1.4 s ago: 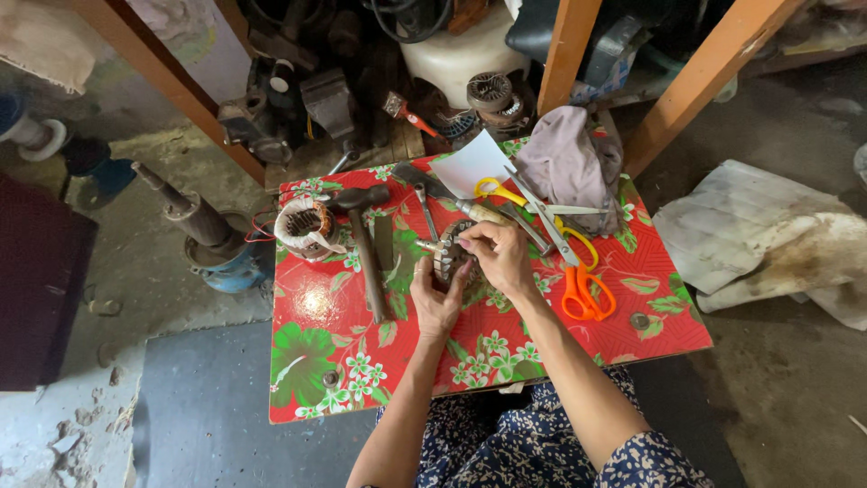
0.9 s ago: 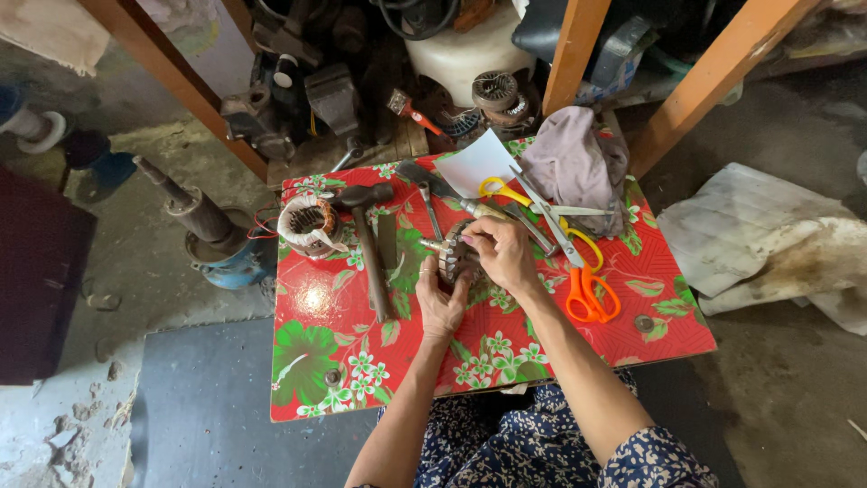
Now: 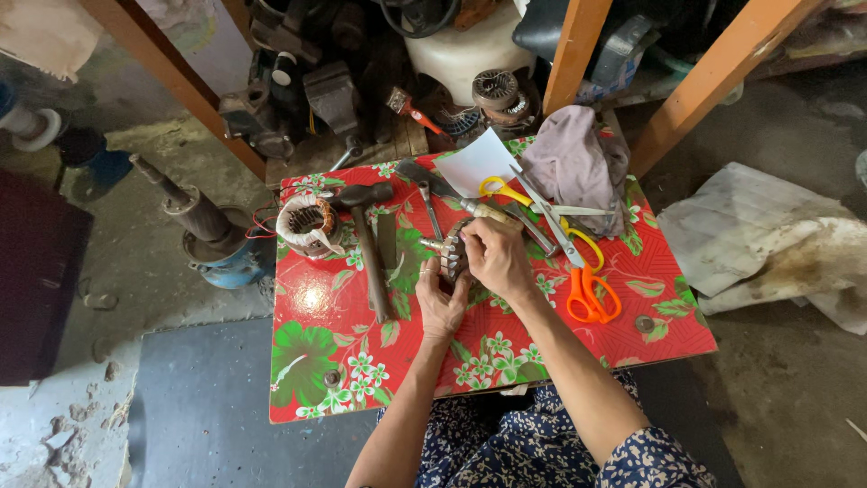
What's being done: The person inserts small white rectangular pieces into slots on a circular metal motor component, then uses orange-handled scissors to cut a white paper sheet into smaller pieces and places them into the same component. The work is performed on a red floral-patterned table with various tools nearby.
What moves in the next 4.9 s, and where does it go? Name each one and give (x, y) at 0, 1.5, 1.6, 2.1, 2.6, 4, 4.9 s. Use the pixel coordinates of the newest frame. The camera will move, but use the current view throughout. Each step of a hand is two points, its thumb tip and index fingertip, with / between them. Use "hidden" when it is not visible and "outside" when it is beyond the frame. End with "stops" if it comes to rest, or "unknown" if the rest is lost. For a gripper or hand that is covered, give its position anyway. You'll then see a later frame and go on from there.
left hand: (467, 274)/(448, 268) (468, 275)/(449, 268) (467, 276)/(449, 266) (467, 274)/(445, 253) (466, 286)/(446, 236) stops
right hand: (466, 232)/(469, 233) (467, 240)/(468, 237) (468, 239)/(467, 236) (475, 247)/(472, 237) (470, 255)/(464, 232) stops

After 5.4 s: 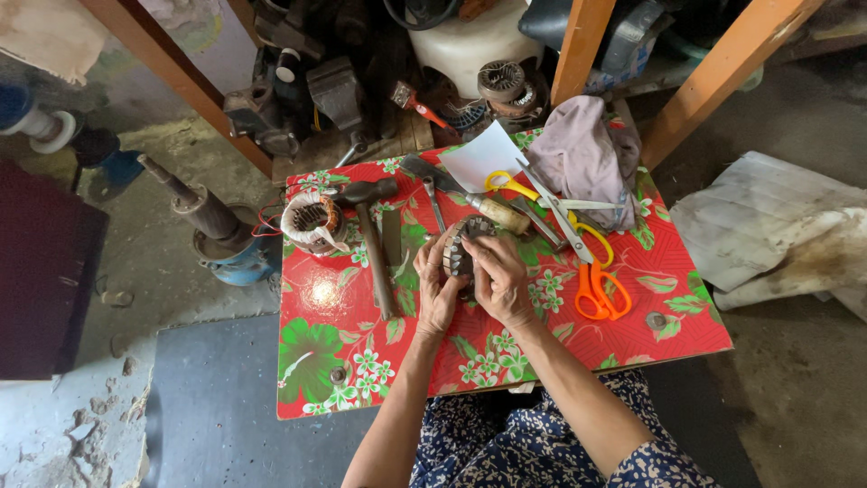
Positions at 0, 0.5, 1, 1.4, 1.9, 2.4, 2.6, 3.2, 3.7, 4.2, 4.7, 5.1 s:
left hand: (463, 281)/(451, 233) (465, 280)/(451, 236) (455, 280)/(434, 225) (440, 275)/(436, 241) (439, 278)/(444, 251) (438, 280)/(442, 260) (443, 288)/(449, 269) (454, 288)/(452, 275) (457, 285)/(454, 279) (458, 285)/(454, 277) stops
right hand: (477, 257)/(463, 235) (475, 253)/(465, 237) (512, 245)/(503, 230) (527, 245)/(523, 235) (521, 249)/(518, 239) (476, 285)/(484, 272) (468, 282)/(475, 267) (475, 276)/(469, 265) (472, 278)/(469, 266) (472, 277)/(470, 267) (473, 278)/(471, 270) (519, 246)/(519, 241)

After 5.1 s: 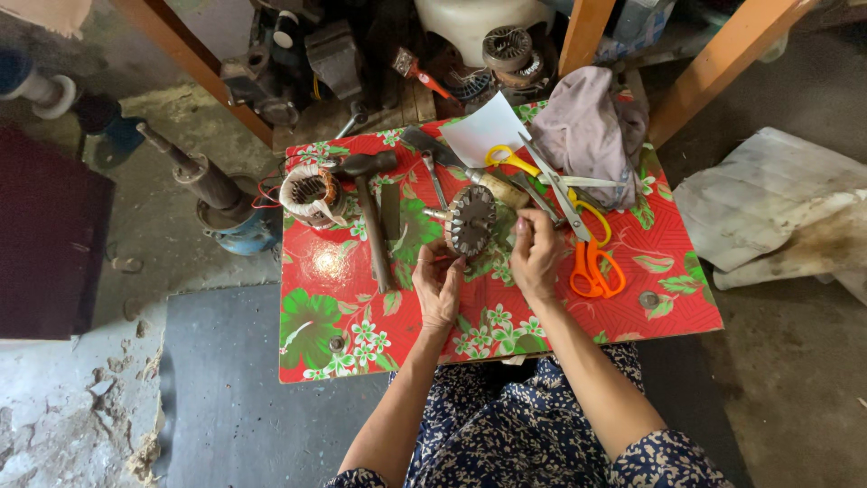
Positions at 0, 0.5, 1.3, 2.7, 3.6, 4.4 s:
left hand: (459, 259)/(452, 245) (461, 238)/(447, 238) (465, 239)/(452, 243) (473, 236)/(460, 243) (465, 237)/(453, 237) (448, 212)/(446, 221)
right hand: (520, 221)/(520, 217) (514, 224)/(517, 219) (513, 222)/(516, 220) (494, 239)/(493, 205) (492, 240)/(491, 205) (524, 226)/(529, 195)

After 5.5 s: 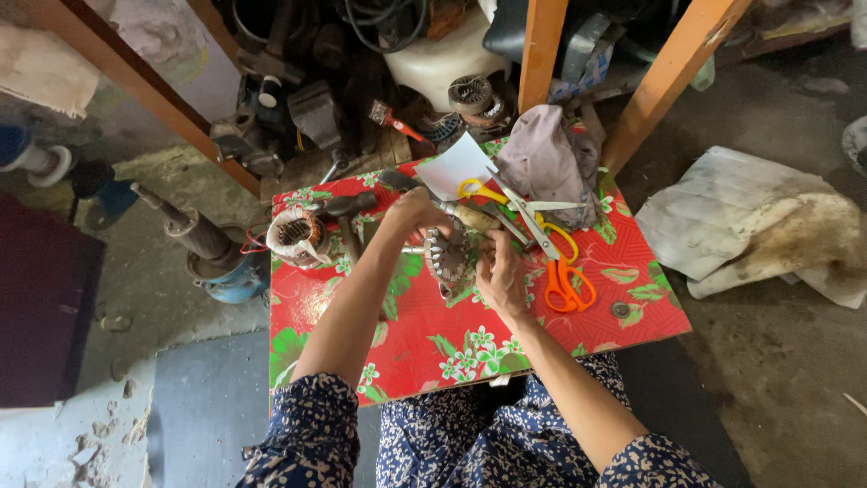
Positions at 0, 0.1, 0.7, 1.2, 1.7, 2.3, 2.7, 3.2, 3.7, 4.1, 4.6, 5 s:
left hand: (449, 233)/(429, 225) (450, 230)/(427, 226) (448, 237)/(424, 220) (447, 233)/(423, 242) (434, 249)/(417, 240) (433, 252)/(418, 251) (437, 248)/(420, 249) (430, 247)/(420, 251) (433, 245)/(419, 252) (439, 241)/(411, 238) (434, 228)/(422, 229) (433, 232)/(423, 232)

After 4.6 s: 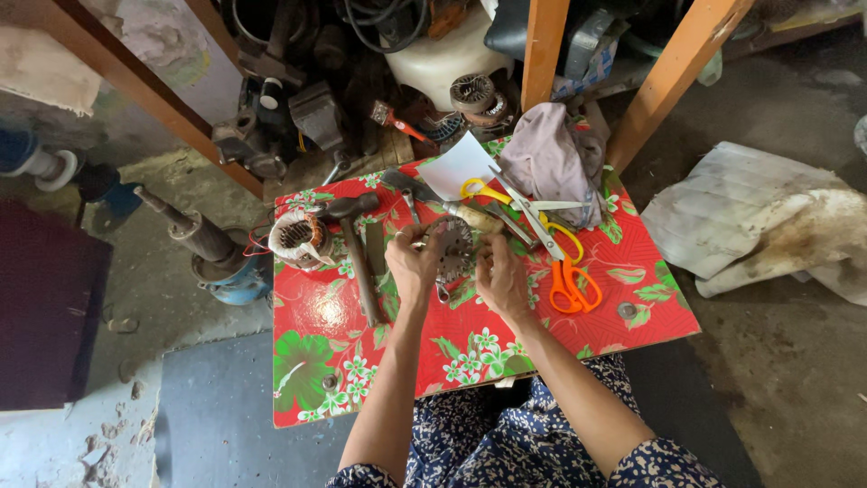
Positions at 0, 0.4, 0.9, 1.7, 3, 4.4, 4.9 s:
left hand: (439, 227)/(427, 228) (438, 231)/(428, 231) (449, 223)/(428, 220) (443, 225)/(430, 230) (466, 208)/(438, 220) (455, 199)/(440, 222) (457, 200)/(438, 225)
right hand: (481, 258)/(484, 240) (479, 259)/(483, 240) (480, 259)/(484, 244) (480, 257)/(484, 245) (481, 258)/(486, 242) (477, 242)/(461, 221) (477, 238)/(461, 221)

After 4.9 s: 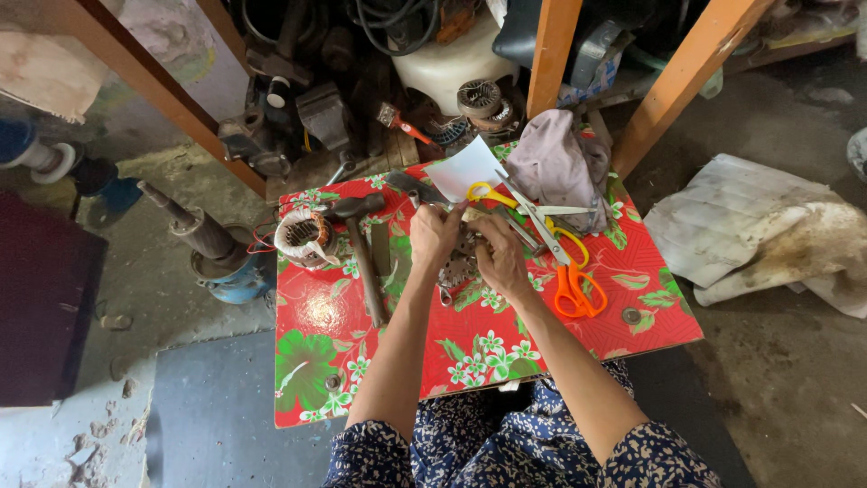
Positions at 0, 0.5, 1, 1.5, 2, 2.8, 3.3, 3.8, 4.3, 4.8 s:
left hand: (465, 203)/(445, 227) (467, 203)/(447, 224) (467, 204)/(448, 225) (464, 205)/(447, 233) (467, 205)/(447, 231) (418, 278)/(408, 247) (416, 274)/(408, 254) (417, 274)/(408, 251) (416, 277)/(408, 253) (417, 278)/(408, 258)
right hand: (486, 242)/(470, 224) (486, 244)/(473, 225) (485, 242)/(473, 227) (488, 244)/(475, 229) (495, 249)/(479, 229) (513, 251)/(507, 240) (509, 253)/(503, 238) (505, 251)/(500, 233) (519, 252)/(514, 237) (510, 260)/(505, 245)

